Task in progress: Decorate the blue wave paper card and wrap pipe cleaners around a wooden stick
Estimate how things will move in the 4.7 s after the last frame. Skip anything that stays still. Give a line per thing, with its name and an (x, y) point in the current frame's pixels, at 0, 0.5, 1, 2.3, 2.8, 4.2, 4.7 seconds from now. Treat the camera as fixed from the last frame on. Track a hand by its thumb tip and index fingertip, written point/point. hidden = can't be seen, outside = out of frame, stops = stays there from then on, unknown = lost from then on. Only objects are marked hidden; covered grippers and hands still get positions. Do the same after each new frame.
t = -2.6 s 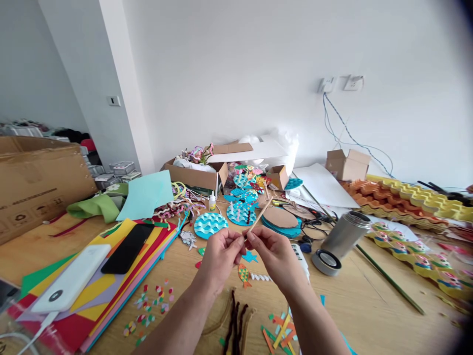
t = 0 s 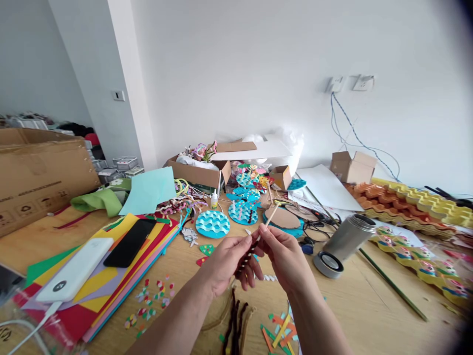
thin wooden stick: (264, 227) (272, 226) (275, 227) hidden hidden hidden (289, 275)
dark brown pipe cleaner: (246, 257) hidden hidden (244, 257) (259, 237) (259, 229) (265, 227)
left hand: (254, 234)/(263, 253) (263, 242)/(259, 267) (266, 246)/(262, 270) (249, 230)/(256, 232) (259, 244)/(256, 238) (244, 232)/(241, 231) (254, 239)/(250, 229)
right hand: (262, 226)/(254, 241) (265, 227)/(260, 239) (268, 226)/(263, 238) (246, 242)/(246, 250) (268, 225)/(263, 229) (270, 224)/(271, 232) (273, 223)/(269, 228)

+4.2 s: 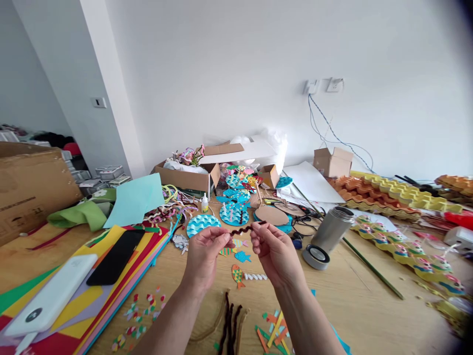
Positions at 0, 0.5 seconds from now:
left hand: (231, 235)/(228, 233) (240, 241)/(237, 230)

